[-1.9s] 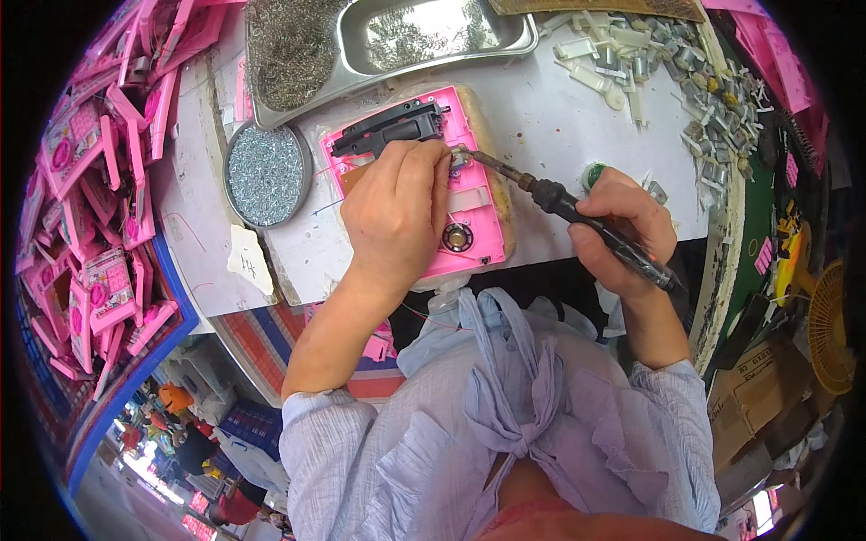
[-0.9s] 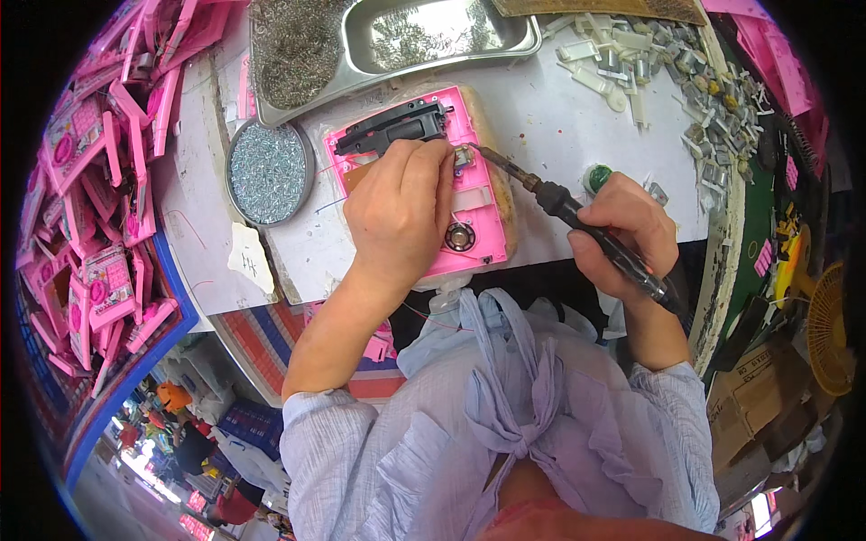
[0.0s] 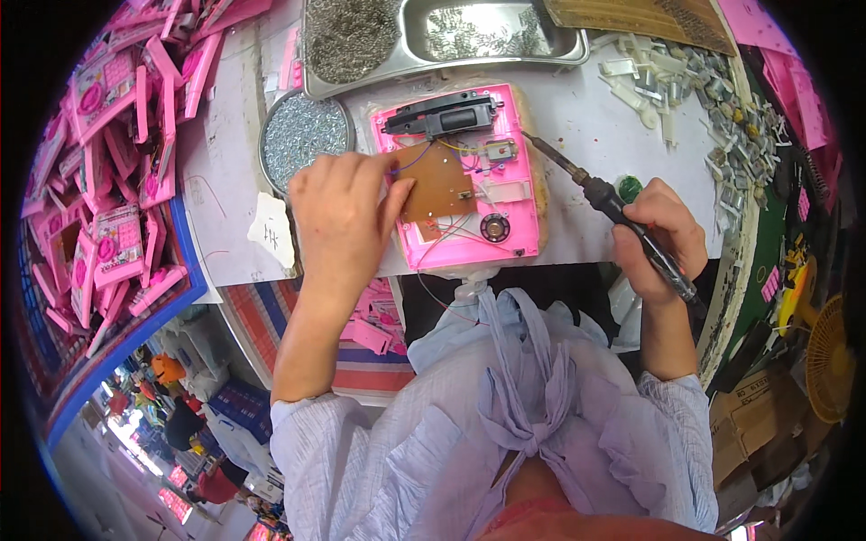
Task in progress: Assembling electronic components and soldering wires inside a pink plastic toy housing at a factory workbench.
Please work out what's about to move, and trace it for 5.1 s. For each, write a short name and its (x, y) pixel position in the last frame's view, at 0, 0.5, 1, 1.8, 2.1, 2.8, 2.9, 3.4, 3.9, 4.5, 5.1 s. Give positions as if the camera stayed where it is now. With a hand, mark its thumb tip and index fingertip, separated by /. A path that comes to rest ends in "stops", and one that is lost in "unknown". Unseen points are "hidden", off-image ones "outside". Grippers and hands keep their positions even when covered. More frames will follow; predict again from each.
black soldering iron: (612, 210) (608, 205) (492, 105) (554, 118) (586, 163) (559, 204) (558, 203) (557, 203) (564, 203) (562, 197) (557, 194)
red and blue wire pair: (410, 158) (433, 149) (450, 135) (450, 142) (448, 145) (447, 142) (446, 142) (446, 140) (446, 140) (439, 146) (438, 147)
left hand: (402, 184)/(388, 157) (437, 158)/(431, 151) (447, 144)/(443, 133) (445, 154)/(438, 151) (443, 158)/(436, 155) (439, 156)/(432, 153) stops
right hand: (611, 230)/(629, 208) (607, 225)/(625, 203) (470, 140)/(454, 70) (510, 151)/(525, 94) (557, 186)/(580, 152) (543, 210)/(548, 186) (542, 209)/(545, 186) (542, 209)/(541, 192) (553, 209)/(552, 189) (551, 200)/(543, 180) (545, 197)/(537, 179)

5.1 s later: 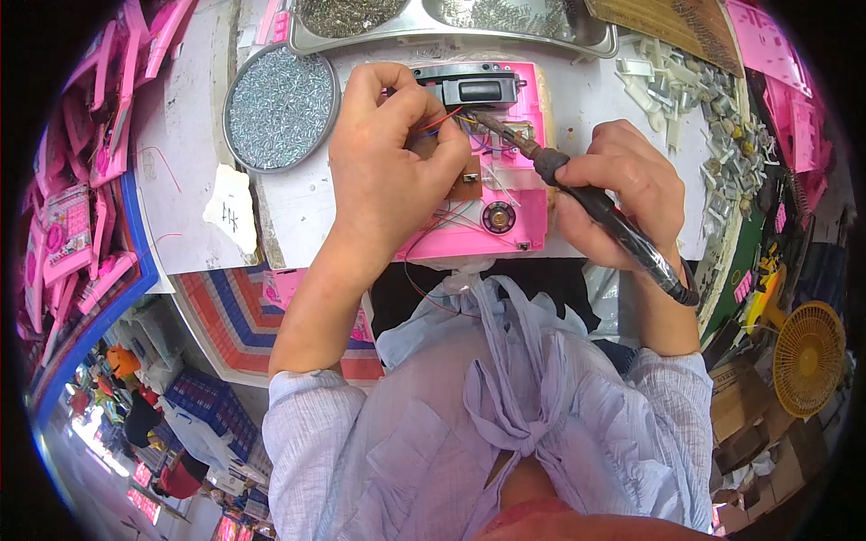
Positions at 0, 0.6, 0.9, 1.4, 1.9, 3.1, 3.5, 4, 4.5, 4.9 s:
black soldering iron: (580, 189) (586, 195) (595, 200) (606, 200) (657, 220) (626, 258) (619, 252) (635, 247) (631, 252) (630, 252)
left hand: (444, 128)/(433, 123) (441, 127)/(431, 118) (440, 125)/(431, 118) (444, 126)/(434, 123) (491, 185)/(511, 177) (473, 198)/(484, 185) (482, 199)/(486, 186) (481, 200)/(485, 187) (473, 204)/(489, 189) (475, 206)/(489, 191)
right hand: (562, 189)/(567, 171) (569, 197)/(578, 176) (573, 203)/(586, 182) (584, 198)/(600, 181) (636, 220)/(667, 201) (605, 260)/(602, 237) (594, 249)/(586, 229) (615, 247)/(611, 224) (604, 248)/(598, 227) (605, 250)/(602, 227)

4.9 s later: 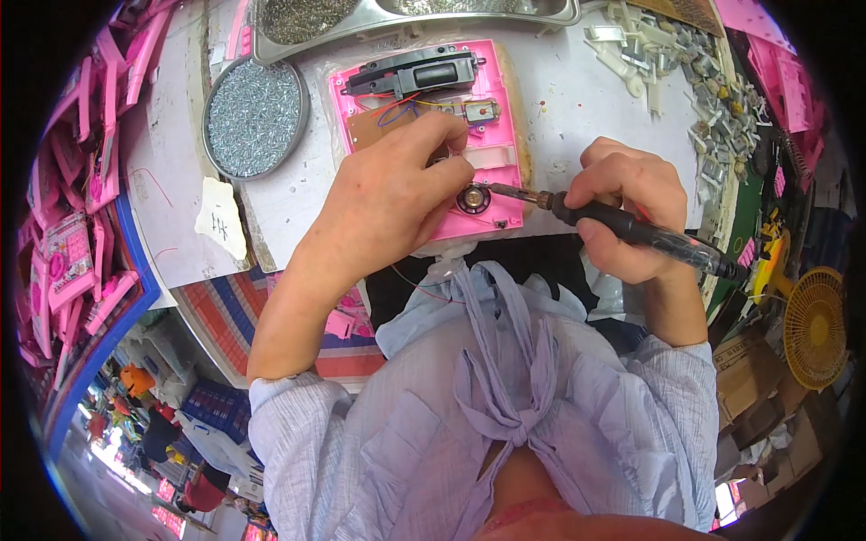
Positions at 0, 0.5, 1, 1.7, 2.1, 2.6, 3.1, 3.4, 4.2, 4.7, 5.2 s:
black soldering iron: (608, 220) (603, 220) (613, 211) (786, 273) (808, 224) (800, 218) (791, 212) (784, 208) (784, 208) (784, 208) hidden
pink plastic back cover: hidden hidden hidden hidden hidden hidden hidden hidden (775, 74) hidden (668, 51)
left hand: (451, 191)/(461, 173) (446, 190)/(461, 172) (445, 192)/(463, 173) (423, 198)/(435, 170) (403, 197)/(421, 172) (418, 202)/(429, 182) (418, 185)/(427, 155) (431, 135)/(438, 107) (432, 113)/(426, 103) (424, 113)/(419, 97) (340, 164)/(329, 150)
right hand: (587, 222)/(578, 197) (580, 219)/(568, 198) (570, 198)/(572, 177) (783, 249)/(789, 241) (813, 210)/(812, 209) (691, 174)/(694, 159) (478, 115)/(512, 109) (474, 113)/(490, 110) (779, 90)/(787, 84) unknown

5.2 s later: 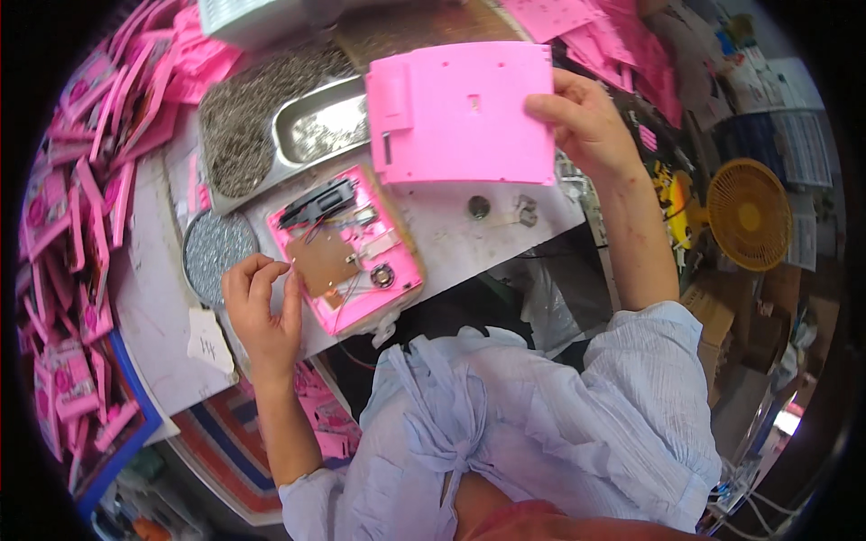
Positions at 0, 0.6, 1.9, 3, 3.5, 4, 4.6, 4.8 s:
pink plastic back cover: (463, 114) (527, 126) (352, 188) (279, 228) (346, 239) (338, 248) (343, 255) (343, 256)
left hand: (289, 278)/(279, 268) (350, 252)/(352, 231) (259, 196)/(276, 159) unknown
right hand: (528, 102)/(506, 88) (604, 127)/(578, 107) (408, 69)/(378, 63) (371, 32)/outside (417, 242)/(416, 180) (398, 260)/(384, 208) (403, 262)/(373, 216) (407, 263)/(374, 216)

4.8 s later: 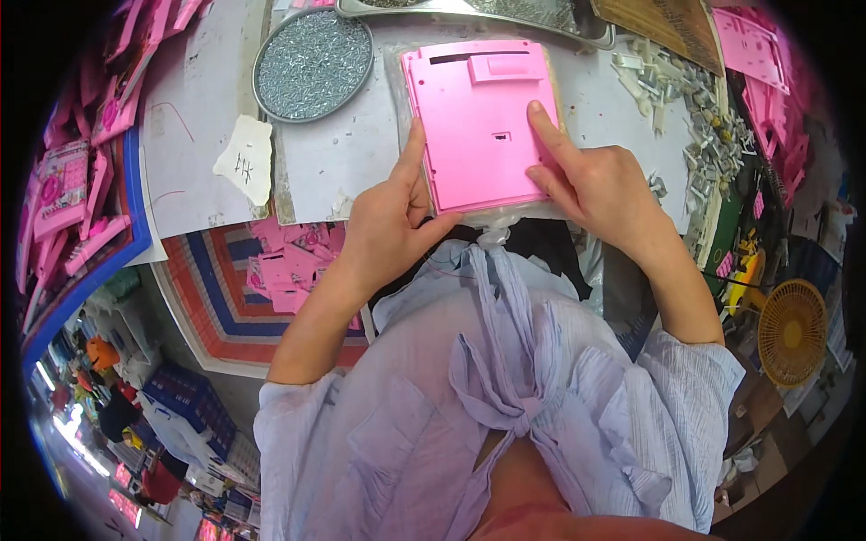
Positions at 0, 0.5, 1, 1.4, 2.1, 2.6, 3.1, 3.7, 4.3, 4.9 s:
left hand: (447, 215)/(413, 119) (439, 230)/(414, 121) (311, 95)/(307, 81) (318, 70)/(309, 75) (290, 72)/(284, 77) (398, 85)/(391, 88) (389, 94)/(398, 110) (376, 128)/(386, 150) (414, 81)/(401, 82) (305, 74)/(295, 71)
right hand: (536, 172)/(529, 105) (535, 173)/(535, 109) (551, 149)/(556, 122) (347, 43)/(354, 36) outside (527, 43)/(530, 41) (418, 97)/(396, 72) (549, 101)/(550, 89) (550, 120)/(547, 106) (604, 72)/(604, 54)

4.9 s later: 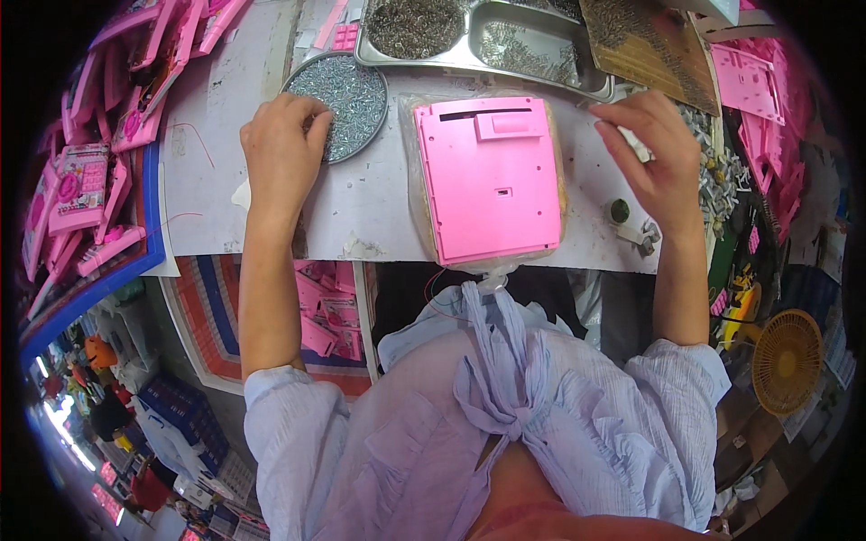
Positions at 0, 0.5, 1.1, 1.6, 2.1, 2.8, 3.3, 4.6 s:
gray electric screwdriver: hidden hidden (706, 78) (761, 168) (756, 174) (748, 194) (742, 286) (663, 291)
left hand: (325, 114)/(316, 110) (335, 104)/(324, 111) (316, 106)/(307, 115) (527, 221)/(539, 207) (353, 99)/(338, 89) (428, 155)/(412, 158) (523, 241)/(528, 235) (494, 215)/(488, 208)

